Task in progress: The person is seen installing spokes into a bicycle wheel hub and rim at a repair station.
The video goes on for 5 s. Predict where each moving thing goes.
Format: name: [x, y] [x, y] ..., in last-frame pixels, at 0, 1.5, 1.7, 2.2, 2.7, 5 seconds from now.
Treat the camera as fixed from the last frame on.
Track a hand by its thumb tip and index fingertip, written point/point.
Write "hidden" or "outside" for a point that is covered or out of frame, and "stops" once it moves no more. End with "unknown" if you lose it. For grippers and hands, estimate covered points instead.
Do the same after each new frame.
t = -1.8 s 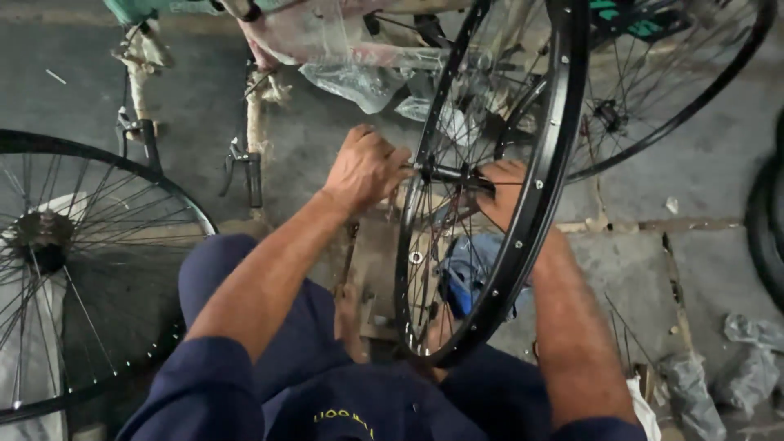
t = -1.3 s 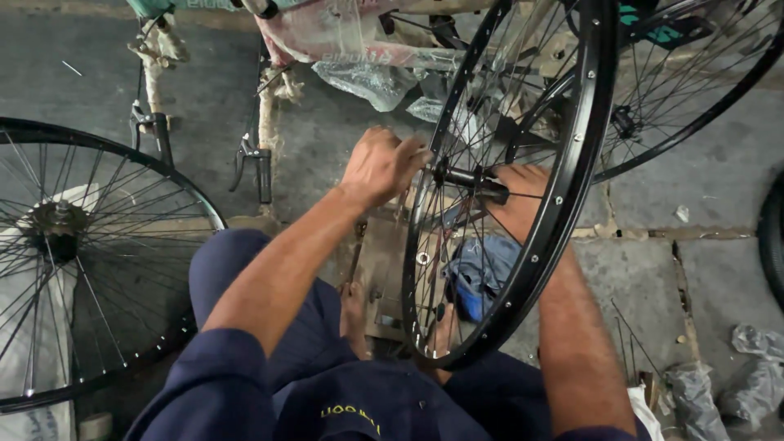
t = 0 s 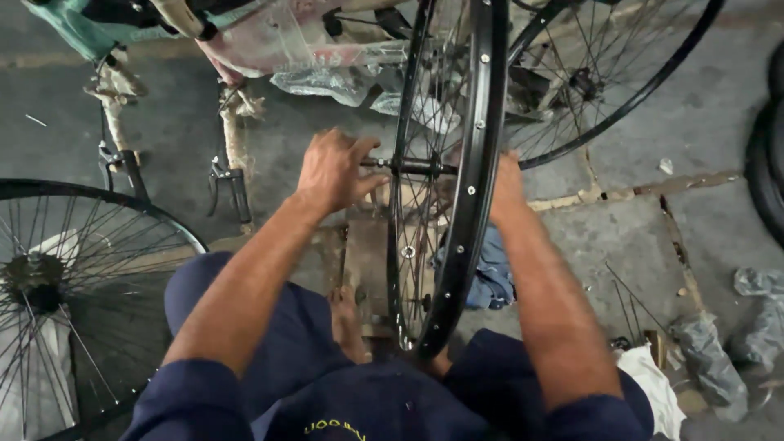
black spoked bicycle wheel without sprockets: [441, 168] [444, 169] [452, 167] [453, 165] [455, 161] [420, 192]
left hand: [385, 181]/[375, 145] [389, 326]/[386, 304] [393, 348]/[393, 313] [394, 334]/[396, 315] [394, 342]/[399, 317] outside

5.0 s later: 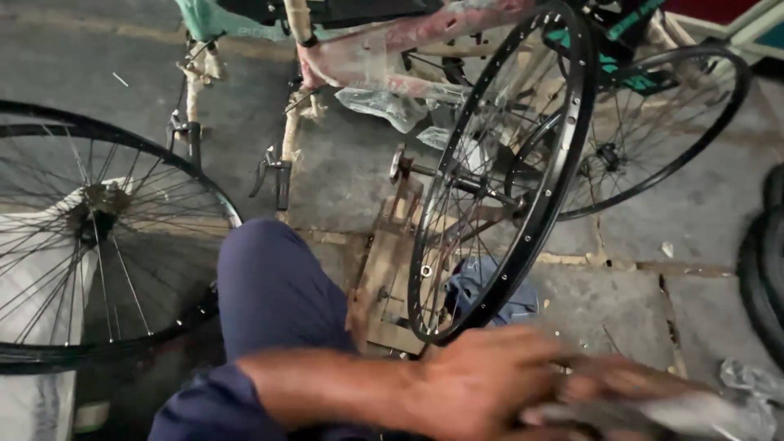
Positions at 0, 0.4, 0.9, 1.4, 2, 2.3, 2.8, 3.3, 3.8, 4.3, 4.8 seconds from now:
metal pliers with red handle: [625, 416] [394, 230] [427, 235] [429, 226] [428, 227] [418, 222] [418, 220] [417, 225] [414, 227] [407, 227] [408, 226]
flat silver multi-hole spanner: hidden [558, 325] [520, 323] [512, 322] [503, 322] [528, 273] [501, 248] hidden hidden hidden hidden
left hand: [563, 427]/[558, 381] [400, 272]/[400, 260] [428, 262]/[425, 256] [431, 250]/[425, 245] [432, 250]/[413, 218] [421, 250]/[417, 227] [419, 253]/[418, 232] [420, 256]/[419, 235] [416, 258]/[415, 240] [409, 260]/[410, 232] [409, 259]/[411, 236]

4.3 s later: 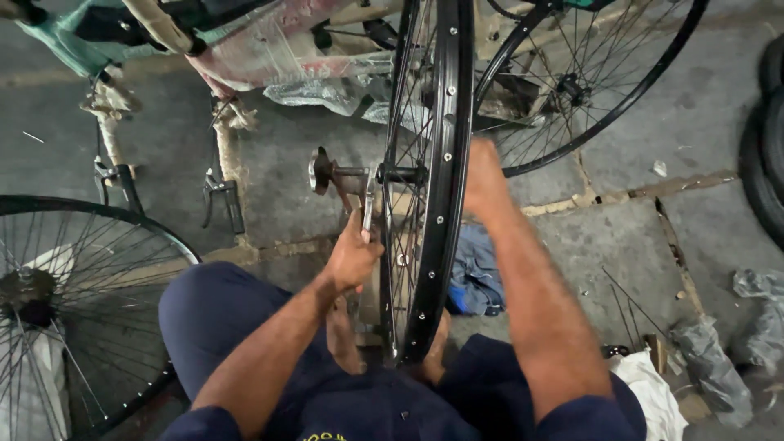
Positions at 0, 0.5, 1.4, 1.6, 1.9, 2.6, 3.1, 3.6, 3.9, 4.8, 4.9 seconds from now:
black spoked bicycle wheel without sprockets: [426, 175] [426, 175] [426, 175] [433, 152] [427, 154] [442, 160] [455, 166] [422, 166] [454, 164] [464, 181] [451, 181]
metal pliers with red handle: [368, 213] [366, 214] [660, 315] [657, 252] [540, 213] hidden hidden hidden hidden [517, 296] [517, 296]
flat silver multi-hole spanner: hidden hidden [737, 352] [659, 278] [600, 281] [528, 284] [500, 285] stops
left hand: [379, 247]/[373, 217] [377, 247]/[373, 222] [515, 368]/[534, 248] [474, 216]/[419, 115] [403, 355]/[406, 300] [390, 340]/[386, 322] [384, 333]/[392, 314] [424, 256]/[446, 197] [381, 279]/[388, 280] [380, 273]/[371, 271] [383, 278]/[369, 269]
right hand: [440, 169]/[449, 165] [440, 140]/[441, 131] [702, 321]/[646, 285] [754, 247]/[721, 225] [534, 196]/[551, 195] [486, 280]/[491, 274] [425, 269]/[423, 257] [412, 276]/[413, 263] [412, 282]/[416, 274] [448, 281]/[446, 282] [438, 286]/[437, 286]

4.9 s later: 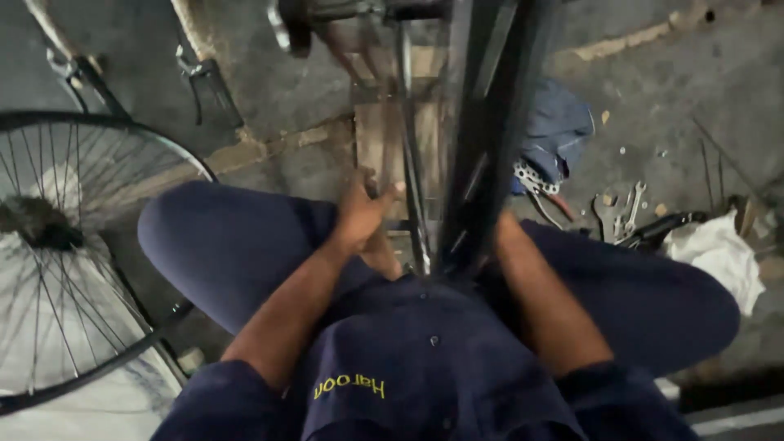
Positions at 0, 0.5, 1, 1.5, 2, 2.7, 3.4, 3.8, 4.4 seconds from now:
black spoked bicycle wheel without sprockets: [466, 43] [365, 41] [374, 35] [377, 39] outside [381, 41] stops
left hand: [391, 183]/[374, 173] [389, 183]/[397, 182] [386, 183]/[396, 184] [379, 192]/[380, 180] [376, 206]/[387, 68] [378, 247]/[370, 222] [408, 262]/[399, 250] [411, 265]/[404, 247] [432, 291]/[398, 253]
right hand: [456, 183]/[454, 183] [412, 187]/[428, 194] [418, 188]/[428, 195] [440, 117]/[437, 139] [452, 136]/[457, 152] [449, 191]/[447, 178] [448, 180]/[444, 181] [445, 185]/[442, 177] [442, 187]/[441, 174]

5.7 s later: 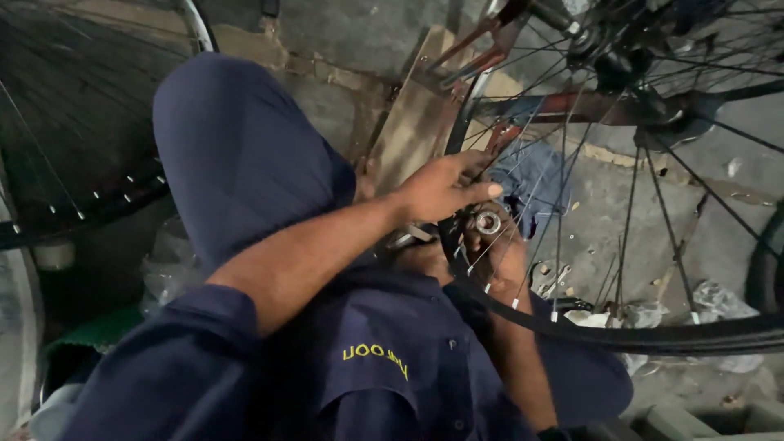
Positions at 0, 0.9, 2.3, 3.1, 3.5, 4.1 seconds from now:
black spoked bicycle wheel without sprockets: [612, 74] [618, 77] [622, 68] [623, 66] [624, 61] [614, 71]
small round metal spoke key: [488, 222] [474, 220] [472, 218] [477, 239] [494, 265] [472, 223]
left hand: [497, 192]/[496, 164] [501, 191]/[491, 165] [501, 184]/[492, 157] [518, 198]/[499, 181] [543, 204]/[509, 195] [505, 200]/[487, 170]
right hand: [478, 224]/[477, 214] [481, 217]/[476, 212] [474, 210]/[472, 207] [478, 239]/[482, 211] [507, 251]/[501, 240] [462, 229]/[475, 204]

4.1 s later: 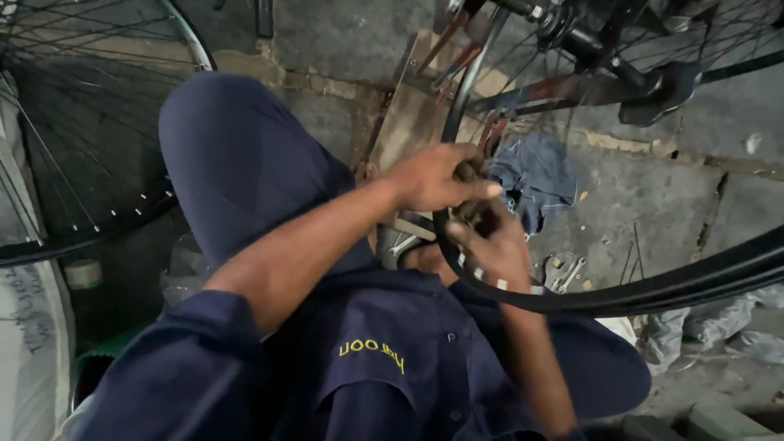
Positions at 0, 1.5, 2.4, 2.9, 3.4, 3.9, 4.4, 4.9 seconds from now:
black spoked bicycle wheel without sprockets: [588, 55] [603, 52] [599, 50] [596, 51] [586, 49] [587, 63] [583, 61] [635, 87]
small round metal spoke key: [467, 218] [461, 212] [462, 212] [461, 211] [480, 215] [461, 220] [452, 206] [487, 186]
left hand: [494, 191]/[477, 165] [495, 192]/[484, 133] [493, 191]/[484, 132] [489, 191]/[477, 135] [495, 203]/[488, 154] [489, 196]/[491, 149] [481, 185]/[480, 141] [510, 307]/[511, 273]
right hand: [457, 224]/[469, 199] [467, 214]/[466, 199] [462, 216]/[462, 201] [449, 216]/[467, 195] [485, 222]/[492, 197] [460, 229]/[463, 210] [445, 208]/[457, 205] [491, 191]/[491, 174]

